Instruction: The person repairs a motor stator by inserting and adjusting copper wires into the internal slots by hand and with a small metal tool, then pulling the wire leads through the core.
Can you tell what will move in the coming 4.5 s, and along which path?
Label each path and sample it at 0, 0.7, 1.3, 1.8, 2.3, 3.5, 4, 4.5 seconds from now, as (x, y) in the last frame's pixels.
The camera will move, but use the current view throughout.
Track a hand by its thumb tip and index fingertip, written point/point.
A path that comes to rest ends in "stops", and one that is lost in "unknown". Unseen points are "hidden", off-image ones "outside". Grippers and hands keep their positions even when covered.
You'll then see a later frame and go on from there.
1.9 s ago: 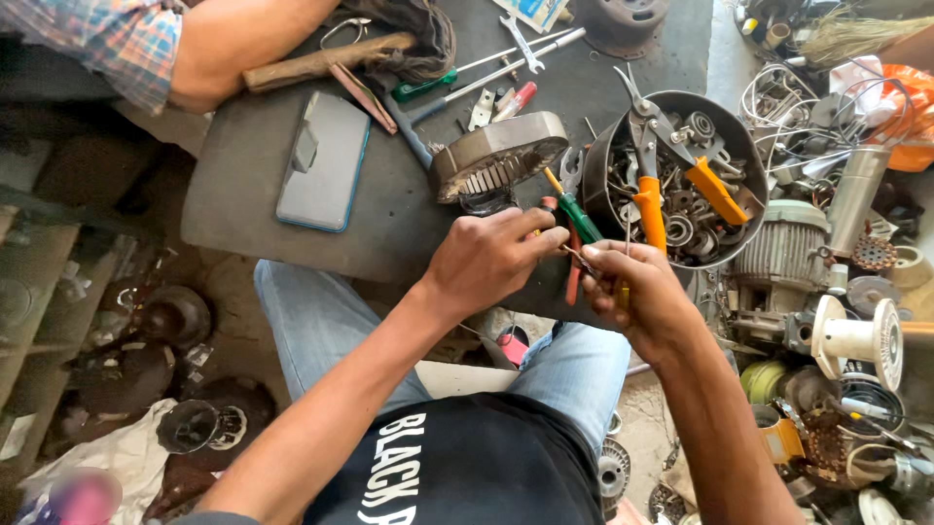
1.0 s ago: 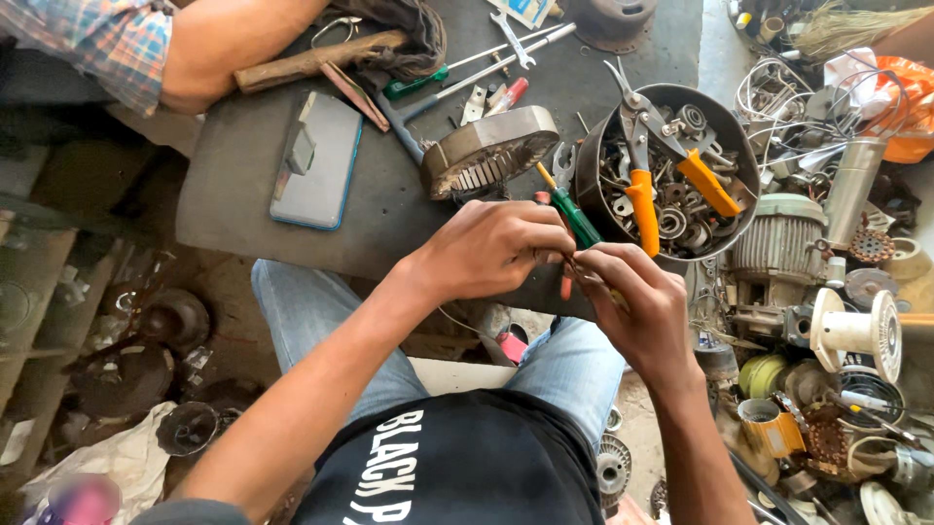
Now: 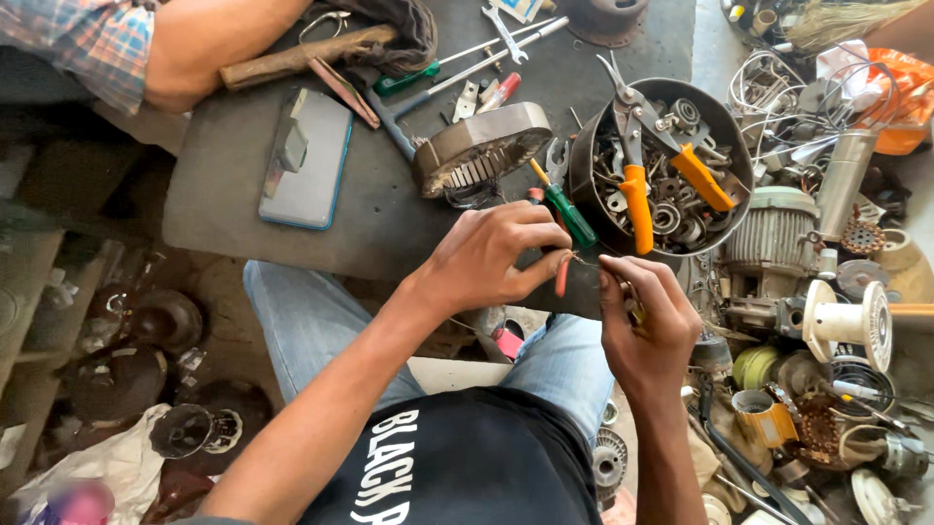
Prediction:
small yellow-handled screwdriver: (633, 309) (604, 303) (597, 296) (619, 281) (599, 306) (594, 311) (583, 307) (578, 289)
twisted copper wire lead: (579, 258) (585, 248) (578, 247) (570, 260) (565, 266) (557, 269) (552, 273) (549, 272)
left hand: (564, 260)/(562, 247) (569, 246)/(566, 232) (568, 250)/(565, 233) (558, 262)/(562, 247) (555, 268)/(560, 255) (546, 273)/(547, 260) (542, 271)/(545, 261) (538, 272)/(543, 260)
right hand: (604, 273)/(610, 257) (595, 268)/(617, 247) (583, 252)/(602, 232) (593, 264)/(570, 269) (574, 276)/(580, 277) (563, 295)/(565, 273) (576, 276)/(554, 286) (558, 277)/(545, 289)

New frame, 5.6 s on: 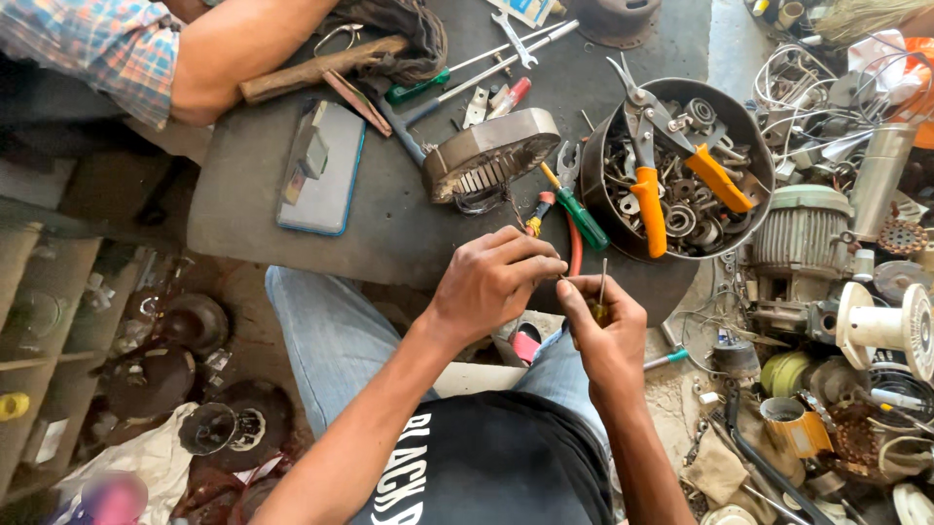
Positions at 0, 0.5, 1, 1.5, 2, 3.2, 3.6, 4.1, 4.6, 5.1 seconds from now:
round metal motor stator: (492, 156) (502, 146) (485, 147) stops
small yellow-handled screwdriver: (601, 303) (610, 303) (583, 251) (515, 217) (498, 230) (515, 208) (522, 203) (527, 188) (532, 174) (568, 184)
twisted copper wire lead: (562, 276) (571, 235) (550, 205) (574, 199) (574, 199) (574, 199) (574, 199) (574, 199) (553, 191) (533, 183)
left hand: (537, 276)/(558, 266) (480, 183)/(464, 114) (476, 174)/(452, 133) (462, 193)/(438, 142) (462, 191)/(438, 148) (462, 190)/(438, 149) (457, 187)/(438, 148) (463, 186)/(442, 145) (463, 189)/(439, 143) (458, 190)/(434, 151)
right hand: (564, 291)/(564, 292) (594, 289)/(612, 241) (568, 240)/(586, 192) (521, 227)/(516, 205) (490, 233)/(491, 214) (504, 196)/(514, 190) (505, 188)/(518, 162) (486, 183)/(495, 171) (526, 175)/(531, 169) (558, 176)/(568, 164)

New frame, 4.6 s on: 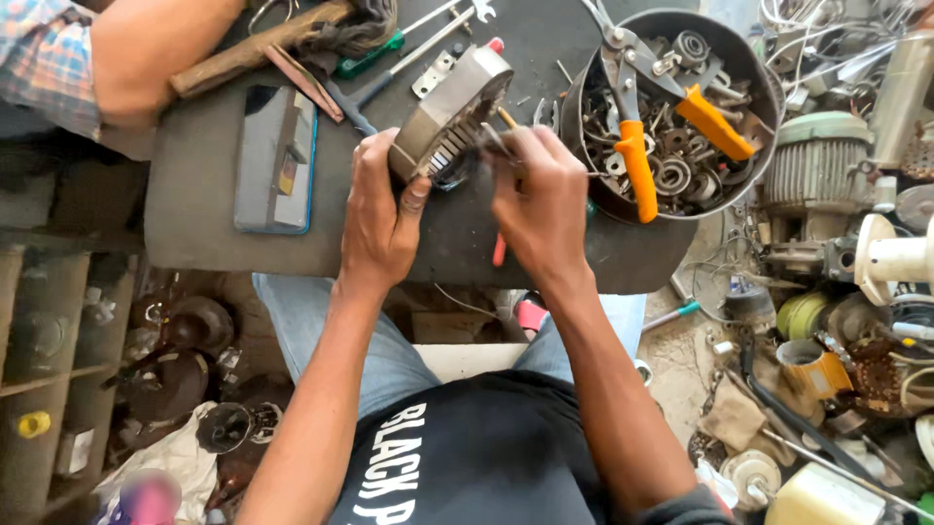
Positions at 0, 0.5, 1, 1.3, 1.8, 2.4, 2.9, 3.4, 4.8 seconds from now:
round metal motor stator: (451, 115) (423, 122) (424, 152) stops
small yellow-handled screwdriver: (504, 152) (543, 159) (601, 202) (593, 233) (592, 241) (591, 251) (609, 243) (627, 234) (607, 265)
twisted copper wire lead: (515, 177) (493, 170) (524, 198) (526, 183) (527, 201) (542, 200) (540, 207) (558, 218) (553, 228)
left hand: (427, 176)/(397, 127) (422, 179)/(389, 138) (506, 205)/(518, 169) (496, 183)/(507, 162) (506, 214)/(522, 179) (506, 199)/(521, 178) (515, 208)/(530, 185) (519, 221)/(547, 195) (525, 227)/(545, 217)
right hand: (497, 153)/(502, 146) (531, 152)/(541, 137) (553, 183)/(547, 186) (558, 200)/(545, 194) (565, 197)/(548, 178) (538, 219)/(539, 214) (574, 193)/(566, 182) (571, 226)/(569, 219) (575, 222)/(590, 216)

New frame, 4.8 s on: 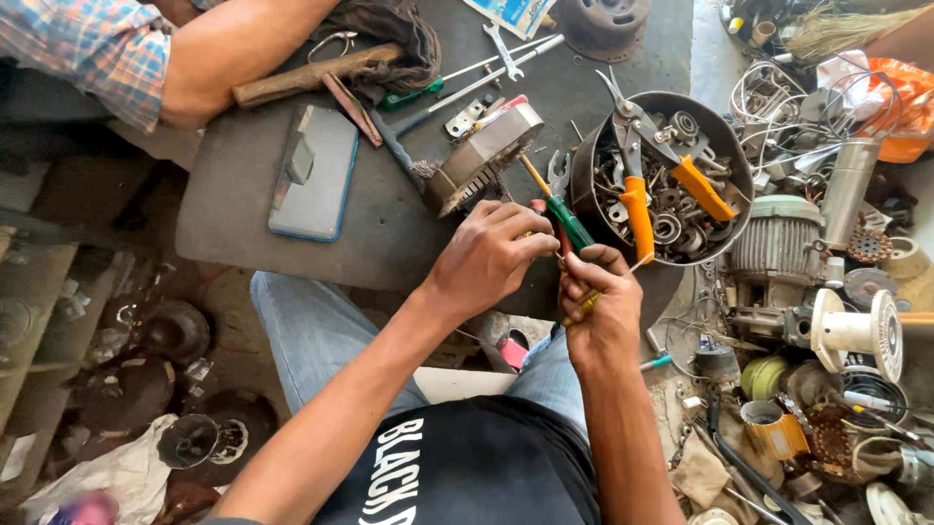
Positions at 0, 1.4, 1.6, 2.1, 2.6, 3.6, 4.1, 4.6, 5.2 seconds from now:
round metal motor stator: (485, 157) (485, 157) (485, 157) (485, 157) (485, 157) (496, 187) (487, 187) stops
small yellow-handled screwdriver: (601, 293) hidden hidden hidden hidden hidden hidden hidden (513, 295)
twisted copper wire lead: (560, 254) hidden hidden hidden hidden (581, 280) stops
left hand: (534, 252)/(553, 244) (526, 271)/(530, 266) (530, 263)/(532, 264) (510, 272)/(525, 251) (500, 269)/(516, 259) (449, 217)/(425, 171) (453, 216)/(430, 158) (445, 220)/(425, 164) (445, 222)/(420, 171)
right hand: (576, 253)/(588, 250) (524, 270)/(531, 265) (523, 268)/(530, 262) (533, 269)/(538, 260) (528, 268)/(533, 257) (533, 290)/(538, 275) (515, 302)/(522, 284) (492, 289)/(495, 271) (519, 267)/(521, 251)

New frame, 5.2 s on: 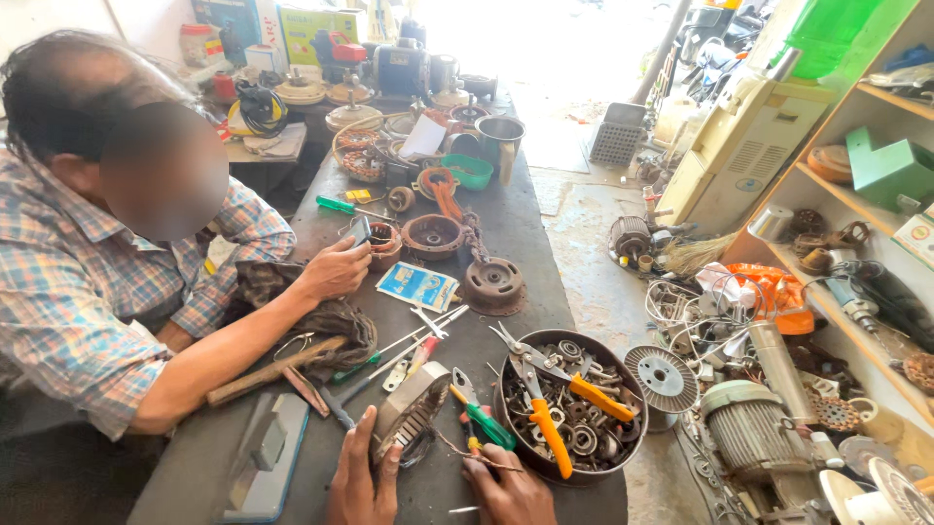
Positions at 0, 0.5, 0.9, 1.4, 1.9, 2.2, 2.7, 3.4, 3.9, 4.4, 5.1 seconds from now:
round metal motor stator: (409, 414) (415, 416) (426, 425) (428, 434) (425, 424) (426, 427) (427, 427) (428, 438) stops
small yellow-handled screwdriver: (474, 509) (475, 512) outside outside (441, 509) (462, 497) (442, 489) (457, 480) (515, 479) (515, 477) hidden
twisted copper wire lead: (474, 456) (474, 456) (474, 456) (474, 456) (474, 456) (474, 456) (474, 456) (480, 480) (483, 491) (484, 498) (500, 506)
left hand: (395, 451)/(369, 412) (407, 409)/(392, 374) (448, 415)/(422, 377) (414, 447)/(406, 407) (397, 456)/(390, 422) (395, 460)/(390, 424) (377, 457)/(394, 424) (404, 462)/(391, 424) (463, 498)/(469, 471) (471, 489)/(466, 479) (469, 494)/(477, 484)
right hand: (474, 478)/(471, 461) (474, 471)/(475, 455) (487, 498)/(488, 483) outside (431, 515)/(432, 485) (451, 489)/(460, 467) (432, 494)/(440, 470) (449, 480)/(449, 462) (497, 481)/(504, 474) (504, 487)/(495, 487) (479, 504)/(485, 502)

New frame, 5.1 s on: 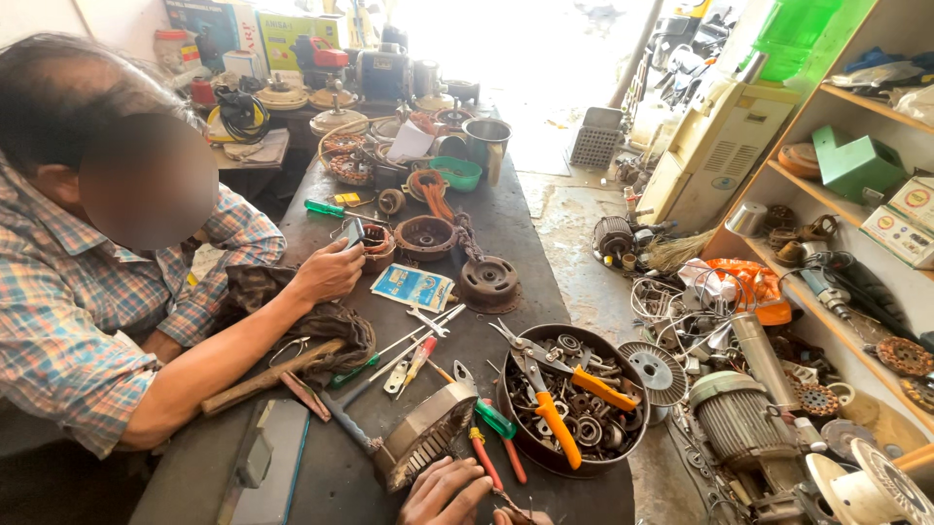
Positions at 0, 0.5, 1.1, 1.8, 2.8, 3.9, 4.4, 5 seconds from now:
small yellow-handled screwdriver: hidden hidden (561, 500) outside hidden hidden hidden outside
twisted copper wire lead: (506, 500) (515, 479) (509, 503) (511, 516) (512, 508) (513, 506) (508, 492) (508, 492)
left hand: (475, 490)/(483, 479) (480, 484)/(483, 470) (496, 493)/(484, 480) (500, 504)/(498, 486) (500, 508)/(499, 497) (498, 511)/(495, 496) (440, 496)/(420, 473) (421, 503)/(382, 437)
right hand: (483, 504)/(488, 502) (475, 516)/(478, 510) (529, 499)/(532, 503) (525, 502)/(533, 493) unknown

